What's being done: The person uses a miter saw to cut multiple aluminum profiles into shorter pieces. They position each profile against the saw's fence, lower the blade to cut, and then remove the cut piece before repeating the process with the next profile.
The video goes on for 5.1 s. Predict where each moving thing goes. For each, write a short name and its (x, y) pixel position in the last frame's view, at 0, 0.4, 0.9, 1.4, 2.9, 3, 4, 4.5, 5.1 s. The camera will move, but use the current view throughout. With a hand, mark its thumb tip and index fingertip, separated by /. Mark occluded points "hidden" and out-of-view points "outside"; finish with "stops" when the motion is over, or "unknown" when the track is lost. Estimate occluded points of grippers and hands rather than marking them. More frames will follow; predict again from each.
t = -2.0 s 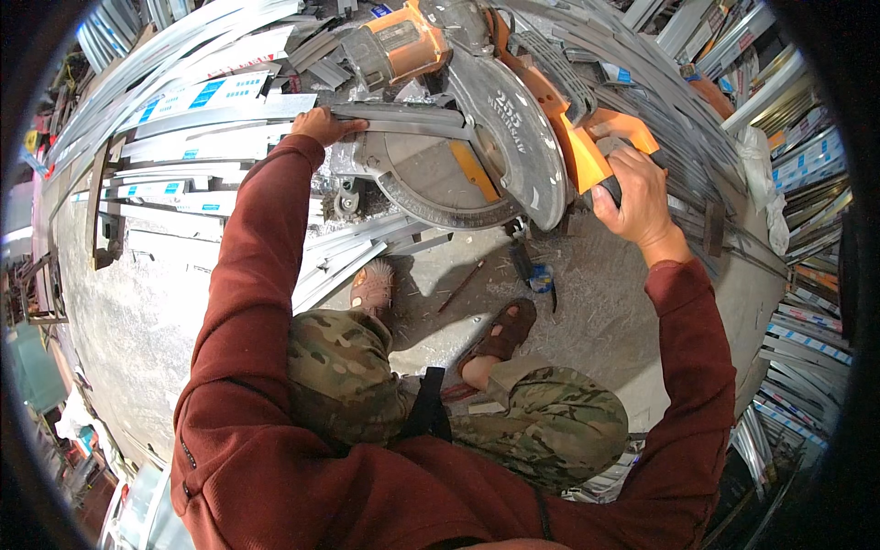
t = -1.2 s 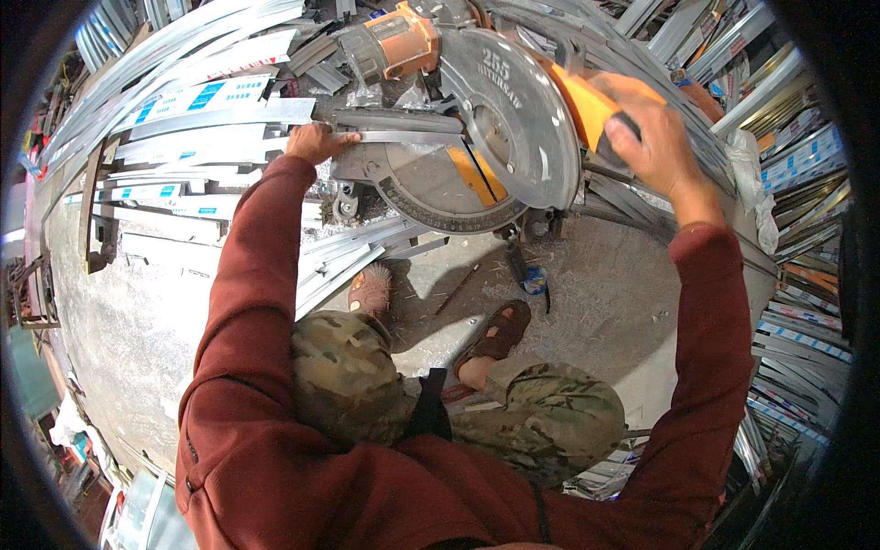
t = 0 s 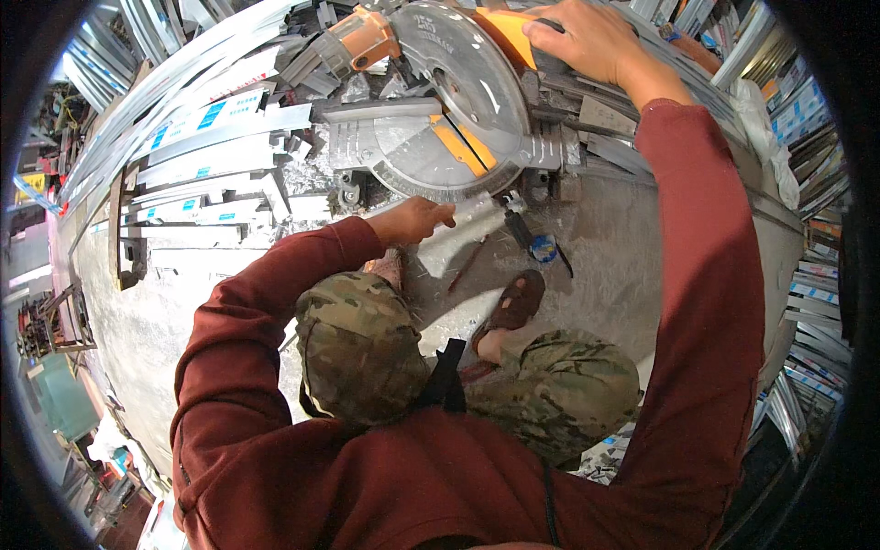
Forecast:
orange and gray miter saw head: (465, 66) (468, 67) (467, 64) (468, 65) (470, 72) (470, 72) (528, 43) (542, 34) (555, 40)
thin silver aluminum profile: (413, 224) (439, 215) (445, 204) (440, 204) (425, 209) (425, 209) (248, 382) (266, 422) (284, 394)
left hand: (453, 209)/(443, 225) (467, 181)/(462, 203) (474, 169)/(468, 192) (469, 169)/(465, 189) (473, 168)/(470, 189) (473, 168)/(470, 189) (338, 355)/(340, 357) (353, 375)/(354, 375) (323, 317)/(318, 313)
right hand: (533, 33)/(527, 24) (532, 32)/(536, 32) (531, 30)/(548, 40) (532, 32)/(552, 42) (536, 35)/(526, 19) (537, 35)/(526, 18) (625, 19)/(624, 11) (628, 9)/(630, 4) (652, 19)/(643, 8)

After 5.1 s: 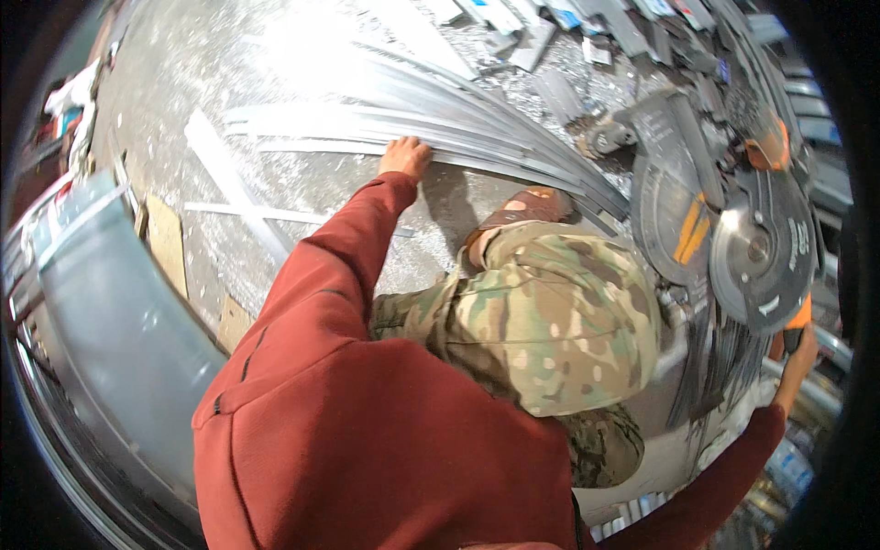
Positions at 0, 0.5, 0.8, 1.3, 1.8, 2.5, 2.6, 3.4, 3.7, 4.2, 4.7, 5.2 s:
orange and gray miter saw head: (767, 250) (761, 250) (763, 248) (762, 252) (767, 259) (752, 261) (749, 261) (743, 261) stops
thin silver aluminum profile: (406, 148) (460, 152) (544, 105) (647, 96) (661, 105) stops
left hand: (425, 163)/(425, 155) (430, 155)/(429, 142) (527, 94)/(514, 76) (639, 89)/(611, 57) (654, 99)/(631, 77) stops
right hand: (803, 333)/(808, 322) (802, 324)/(800, 316) (802, 315)/(800, 302) (802, 319)/(795, 315) (788, 326)/(793, 311) (756, 330)/(759, 334) (753, 331)/(756, 334) (742, 333)/(746, 338) (741, 333)/(745, 336) (736, 333)/(743, 333) stops

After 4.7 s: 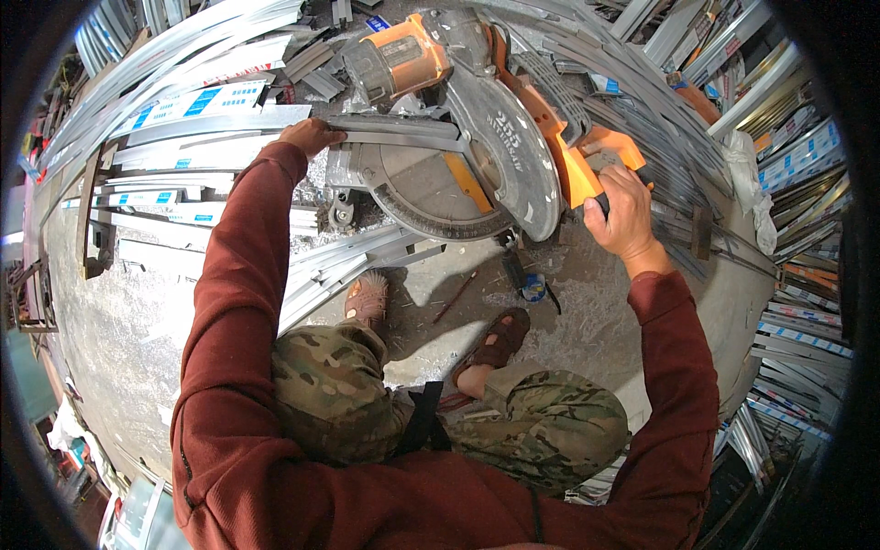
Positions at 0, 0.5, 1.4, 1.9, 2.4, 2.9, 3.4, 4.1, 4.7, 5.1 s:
orange and gray miter saw head: (512, 147) (511, 148) (514, 120) (518, 119) (513, 117) (516, 121) (519, 114) (550, 95) (542, 111) (516, 118)
thin silver aluminum profile: (346, 136) (347, 136) (292, 191) (294, 197) (290, 219) (299, 225) (238, 345) (244, 408) stops
thin silver aluminum profile: hidden hidden hidden hidden hidden hidden hidden hidden (286, 269) (282, 250)
left hand: (345, 135)/(326, 143) (346, 135)/(324, 144) (349, 167)/(329, 174) (324, 187)/(320, 178) (313, 214)/(304, 199) (388, 177)/(387, 154) (377, 260)/(368, 244) (307, 339)/(304, 336) (292, 260)/(288, 253) (277, 257)/(258, 257)
right hand: (587, 200)/(602, 191) (585, 203)/(600, 191) (612, 125)/(616, 116) (614, 119)/(619, 112) (613, 114)/(617, 109) (617, 124)/(624, 112) (631, 104)/(622, 84) (652, 104)/(663, 115) (652, 121)/(652, 112) (618, 112)/(624, 111)

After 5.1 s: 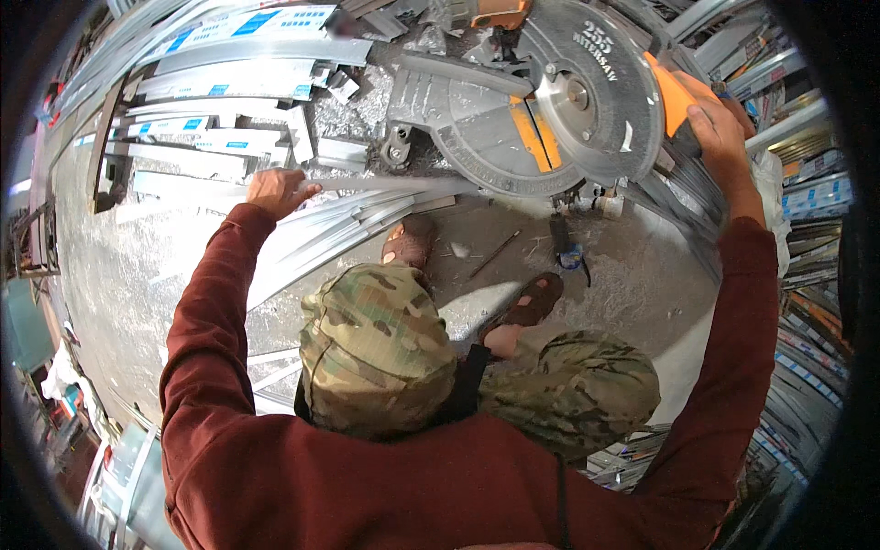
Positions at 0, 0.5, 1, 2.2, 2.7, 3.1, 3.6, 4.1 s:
orange and gray miter saw head: (595, 88) (590, 89) (595, 92) (591, 112) stops
thin silver aluminum profile: (323, 183) (374, 94) (410, 77) stops
left hand: (318, 189)/(295, 189) (363, 98)/(322, 104) (407, 77)/(381, 70) (420, 76)/(383, 77) stops
right hand: (691, 106)/(692, 107) (686, 117)/(689, 115) (688, 116)/(691, 120) (660, 167)/(669, 164) stops

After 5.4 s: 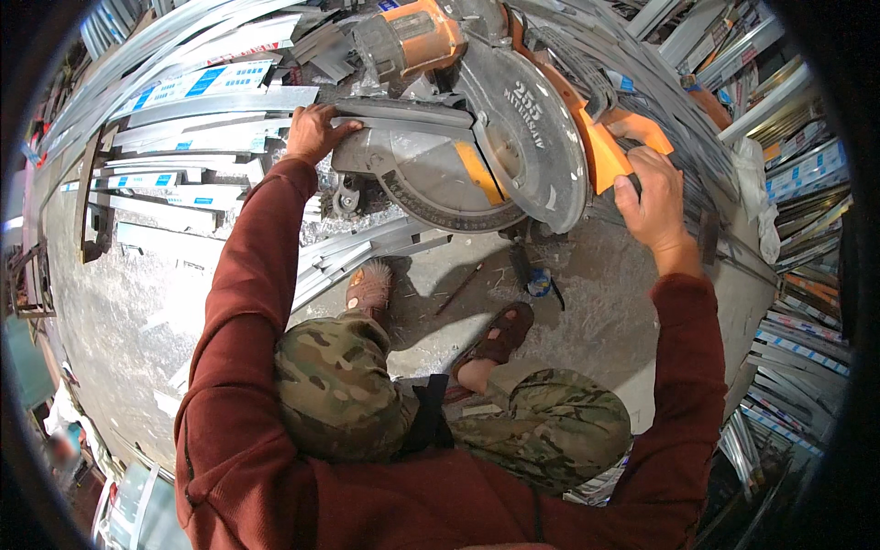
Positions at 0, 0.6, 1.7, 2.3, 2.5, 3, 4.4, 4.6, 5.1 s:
orange and gray miter saw head: (529, 128) (528, 111) (539, 106) (564, 82) (574, 84) (572, 93) (550, 94) stops
thin silver aluminum profile: (357, 122) (295, 176) (283, 207) (198, 399) (206, 412) (253, 396) stops
thin silver aluminum profile: hidden hidden hidden hidden hidden (266, 305) (262, 288) (269, 279) (277, 273)
left hand: (360, 127)/(335, 120) (326, 170)/(310, 165) (353, 183)/(351, 169) (303, 305)/(303, 291) (291, 359)/(291, 352) (270, 309)/(261, 301) (276, 277)/(276, 274) (287, 268)/(283, 266) (300, 270)/(299, 248)
right hand: (616, 178)/(629, 168) (636, 111)/(641, 104) (644, 123)/(650, 109) (673, 94)/(668, 87) (683, 98)/(680, 92) (684, 101)/(684, 103) (665, 102)/(667, 105) stops

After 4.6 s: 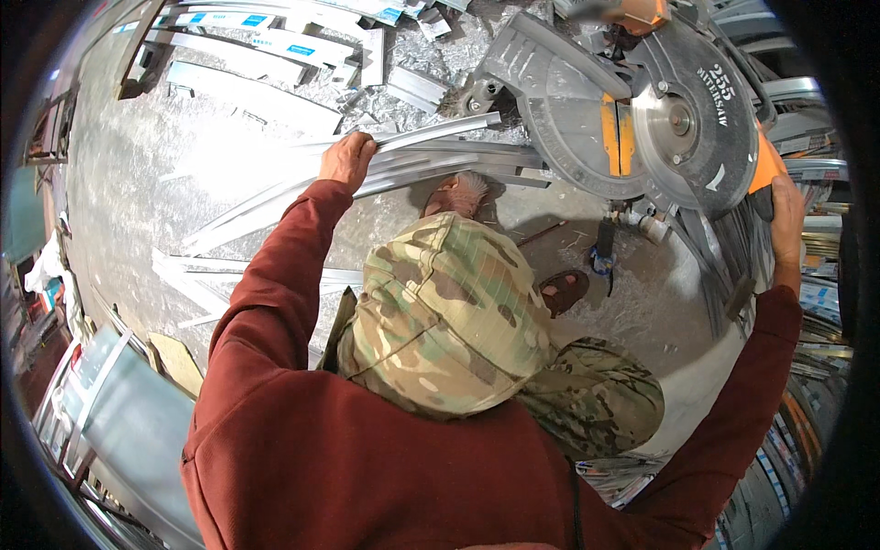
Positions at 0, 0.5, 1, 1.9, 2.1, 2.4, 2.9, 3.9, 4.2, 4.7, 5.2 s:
orange and gray miter saw head: (696, 113) (698, 117) (692, 116) (693, 123) (693, 120) (693, 125) (697, 125) (680, 137) (678, 138) (674, 140) (697, 119)
thin silver aluminum profile: (349, 153) (357, 151) (345, 149) (497, 31) (501, 35) (503, 36) (510, 39) (509, 39) stops
left hand: (376, 148)/(370, 144) (383, 156)/(392, 133) (376, 162)/(376, 150) (514, 42)/(470, 21) (520, 44)/(479, 28) (513, 40)/(472, 26) (523, 44)/(482, 26) (523, 45)/(484, 28) (522, 44)/(487, 26) (518, 43)/(490, 25) (513, 37)/(476, 30)
right hand: (778, 178)/(774, 184) (779, 179)/(771, 180) (774, 173)/(767, 158) (766, 180)/(762, 183) (760, 182)/(759, 170) (750, 189)/(752, 179) (754, 185)/(755, 183) (721, 213)/(731, 215) (719, 213)/(728, 214) (713, 217)/(723, 215) (759, 178)/(760, 162)

